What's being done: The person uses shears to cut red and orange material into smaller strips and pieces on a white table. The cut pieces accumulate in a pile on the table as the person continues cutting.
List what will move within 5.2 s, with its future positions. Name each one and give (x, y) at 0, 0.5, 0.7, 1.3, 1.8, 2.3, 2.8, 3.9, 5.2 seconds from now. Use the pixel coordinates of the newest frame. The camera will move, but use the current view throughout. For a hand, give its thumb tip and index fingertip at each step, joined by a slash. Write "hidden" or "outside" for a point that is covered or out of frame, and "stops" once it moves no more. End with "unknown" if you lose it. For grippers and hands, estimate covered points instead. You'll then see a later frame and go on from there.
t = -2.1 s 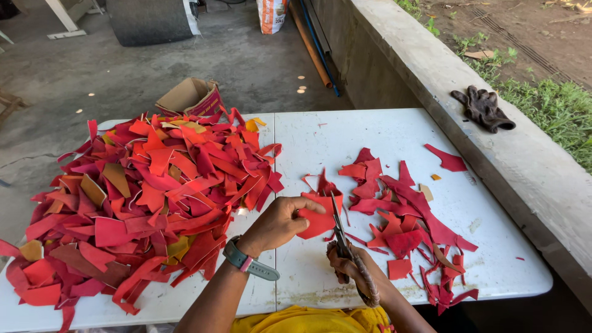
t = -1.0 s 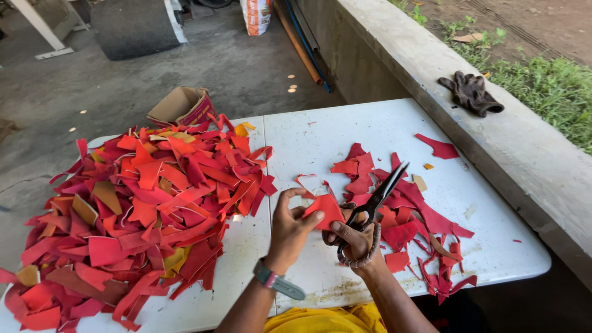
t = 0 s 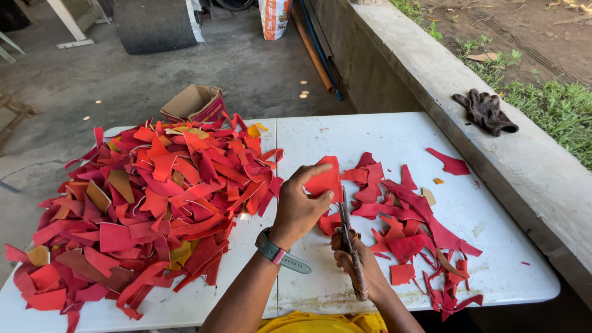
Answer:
large black shears: (348, 233) (351, 233) (354, 233) (368, 232) (407, 227) (401, 231) (398, 233) (374, 233) (378, 212)
short red-orange material piece: (326, 180) (335, 183) (343, 196) (358, 213) hidden hidden hidden hidden hidden
long red-orange material strip: (329, 223) (329, 223) (329, 223) (329, 223) (329, 223) (333, 222) (337, 227) (326, 209) (332, 215)
left hand: (331, 193)/(329, 166) (340, 196)/(337, 165) (345, 208)/(346, 176) (360, 227)/(364, 194) (207, 158)/(201, 141) (341, 222)/(335, 221) (334, 231)/(339, 224) (329, 210)/(326, 181) (336, 234)/(339, 188)
right hand: (338, 257)/(337, 250) (338, 246)/(337, 251) (340, 243)/(339, 247) (355, 243)/(353, 256) (391, 233)/(390, 248) (386, 237)/(382, 247) (382, 238)/(379, 248) (338, 241)/(347, 245) (366, 224)/(349, 219)

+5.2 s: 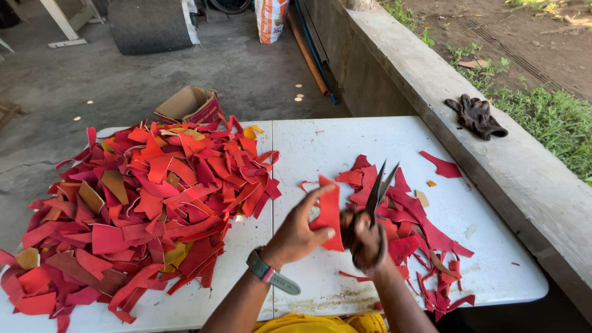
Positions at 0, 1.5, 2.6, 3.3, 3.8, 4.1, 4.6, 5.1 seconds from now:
large black shears: (371, 211) (377, 148) (328, 240) (326, 242) (329, 240) (334, 234) (345, 225) (327, 253)
long red-orange material strip: (328, 213) (327, 211) (305, 171) (305, 172) (312, 190) (309, 192) (305, 208) (312, 205)
left hand: (330, 233)/(333, 187) (327, 244)/(329, 215) (312, 193)/(307, 161) (311, 193)/(308, 162) (317, 211)/(314, 181) (316, 212)/(312, 183) (304, 197)/(303, 178) (314, 207)/(313, 179)
right hand: (359, 223)/(342, 218) (338, 176)/(350, 159) (318, 256)/(317, 251) (316, 253)/(315, 259) (316, 249)/(317, 255) (318, 242)/(317, 252) (317, 245)/(318, 255) (319, 259)/(317, 262)

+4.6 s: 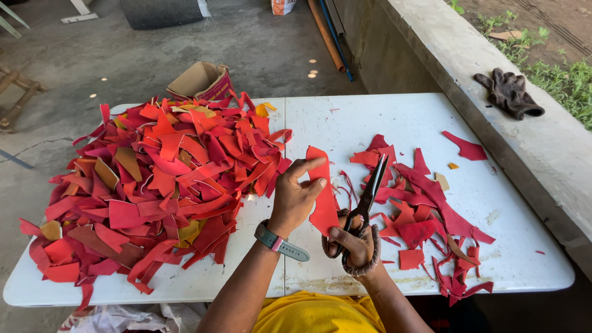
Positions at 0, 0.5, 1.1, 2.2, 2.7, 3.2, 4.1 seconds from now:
large black shears: (363, 211) (343, 238) (352, 228) (372, 224) (450, 214) (469, 216) (458, 177)
long red-orange material strip: (322, 191) (329, 189) (334, 202) (362, 231) (194, 115) (208, 136) (208, 136)
left hand: (321, 180)/(321, 160) (332, 191)/(332, 161) (335, 193)/(336, 161) (361, 225)/(367, 192) (203, 142)/(211, 118) (256, 123)/(251, 110) (360, 228)/(360, 203)
right hand: (333, 230)/(334, 240) (334, 244)/(332, 247) (335, 238)/(339, 243) (357, 235)/(351, 233) (429, 214)/(427, 231) (449, 218)/(444, 229) (444, 180)/(445, 193)

